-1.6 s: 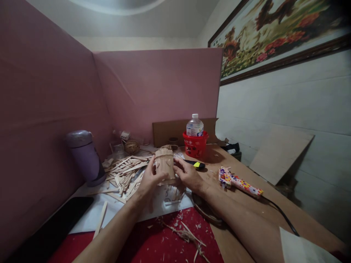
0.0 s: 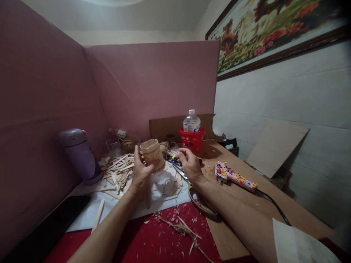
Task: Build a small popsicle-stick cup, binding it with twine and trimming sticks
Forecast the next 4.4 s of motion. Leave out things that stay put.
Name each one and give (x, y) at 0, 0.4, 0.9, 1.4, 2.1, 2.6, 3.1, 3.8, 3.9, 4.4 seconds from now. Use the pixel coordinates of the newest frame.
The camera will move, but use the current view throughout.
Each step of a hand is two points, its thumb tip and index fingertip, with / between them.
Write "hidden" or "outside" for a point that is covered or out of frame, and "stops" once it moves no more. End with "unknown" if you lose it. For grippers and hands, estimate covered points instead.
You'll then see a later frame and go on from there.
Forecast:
popsicle-stick cup: (153, 156) (160, 161) stops
thin wooden stick: hidden hidden (149, 196) (149, 196) (150, 197) (150, 193) (153, 202) (161, 174) (162, 176) (161, 179)
left hand: (159, 161)/(140, 143) (161, 161)/(147, 148) (141, 166)/(137, 171) (144, 181)/(140, 182) (152, 187)/(144, 188) (156, 195)/(149, 189) (161, 193)/(156, 193) (159, 175)/(153, 182) (160, 176)/(151, 184) (160, 180)/(160, 180)
right hand: (180, 151)/(178, 150) (178, 153)/(176, 153) (177, 153)/(175, 157) (175, 156)/(174, 162) (174, 159)/(172, 164) (173, 160)/(171, 165) (162, 180)/(162, 183) (171, 164)/(171, 170) (167, 171)/(164, 171) (165, 178)/(167, 184)

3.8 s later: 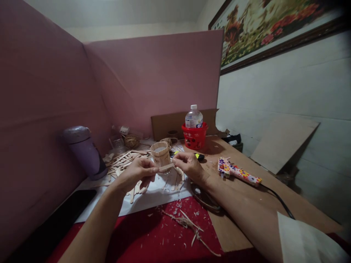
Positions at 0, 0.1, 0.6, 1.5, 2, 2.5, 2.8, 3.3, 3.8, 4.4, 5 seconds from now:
thin wooden stick: (163, 169) (164, 171) (163, 174) (169, 191) (161, 196) (165, 175) (170, 187) (164, 174) (166, 173) (164, 172) (164, 170)
left hand: (161, 170)/(155, 177) (162, 171)/(153, 179) (162, 175)/(162, 175) (165, 172)/(160, 179) (165, 174)/(160, 182) (165, 167)/(162, 171) (166, 168)/(161, 174) (164, 171)/(162, 174) (162, 173)/(167, 177) (159, 171)/(165, 174) (164, 167)/(167, 169)
right hand: (172, 160)/(173, 165) (169, 166)/(166, 166) (167, 173)/(169, 179) (164, 175)/(168, 183) (165, 180)/(168, 184) (163, 173)/(166, 182) (165, 176)/(168, 184) (166, 177)/(170, 184) (169, 176)/(172, 184) (166, 175)/(172, 184) (165, 173)/(173, 181)

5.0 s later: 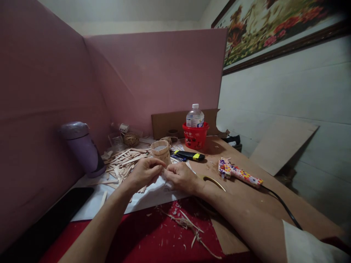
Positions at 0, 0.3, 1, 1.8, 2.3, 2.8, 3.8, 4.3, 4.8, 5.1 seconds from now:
left hand: (164, 166)/(167, 169) (161, 170)/(165, 172) (162, 167)/(163, 164) (163, 167)/(164, 161) (165, 167)/(164, 162) (163, 159)/(164, 164) (164, 163)/(163, 167) stops
right hand: (165, 172)/(173, 181) (167, 173)/(173, 181) (164, 171)/(171, 181) (165, 168)/(170, 180) (165, 169)/(171, 180) (167, 167)/(171, 175) (169, 162)/(168, 174) (164, 164)/(166, 175) (164, 165)/(166, 172) (164, 163)/(167, 172)

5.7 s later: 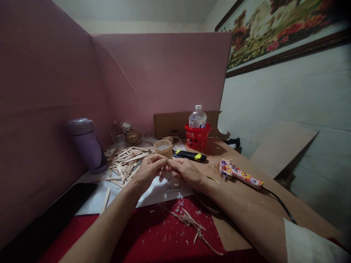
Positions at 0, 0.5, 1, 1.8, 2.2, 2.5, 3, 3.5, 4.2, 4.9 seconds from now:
right hand: (168, 160)/(170, 170) (168, 158)/(170, 171) (168, 165)/(173, 174) (169, 165)/(173, 174) (170, 160)/(171, 167) (170, 163)/(170, 169) stops

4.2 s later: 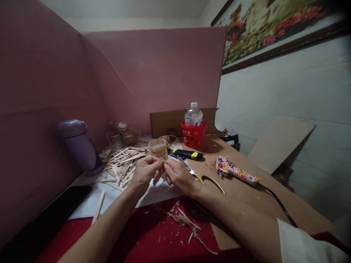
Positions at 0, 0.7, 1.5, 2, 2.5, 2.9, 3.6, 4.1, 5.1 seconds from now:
left hand: (166, 161)/(162, 168) (165, 161)/(161, 167) (166, 161)/(164, 164) (165, 165)/(166, 167) (165, 165)/(163, 169) (165, 165)/(162, 167) (165, 165)/(164, 164) (165, 165)/(165, 164) (164, 165)/(165, 161)

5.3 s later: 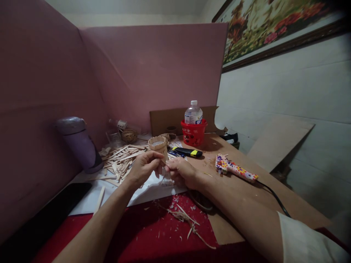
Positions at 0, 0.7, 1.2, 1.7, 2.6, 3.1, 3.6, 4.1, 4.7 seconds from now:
thin wooden stick: (164, 164) (164, 165) (163, 166) (164, 167) (156, 156) (159, 163) hidden hidden hidden
left hand: (164, 161)/(165, 158) (163, 157)/(161, 164) (162, 159)/(162, 165) (162, 155)/(162, 162) (153, 147)/(153, 155) (160, 154)/(154, 162) (154, 146)/(152, 157) (155, 150)/(151, 144) (151, 152)/(151, 150)
right hand: (165, 164)/(169, 170) (163, 162)/(166, 168) (161, 163)/(165, 169) (162, 158)/(165, 166) (156, 167)/(160, 172) (158, 163)/(161, 172) (187, 125)/(181, 135) (183, 128)/(185, 137) (177, 148)/(179, 152)

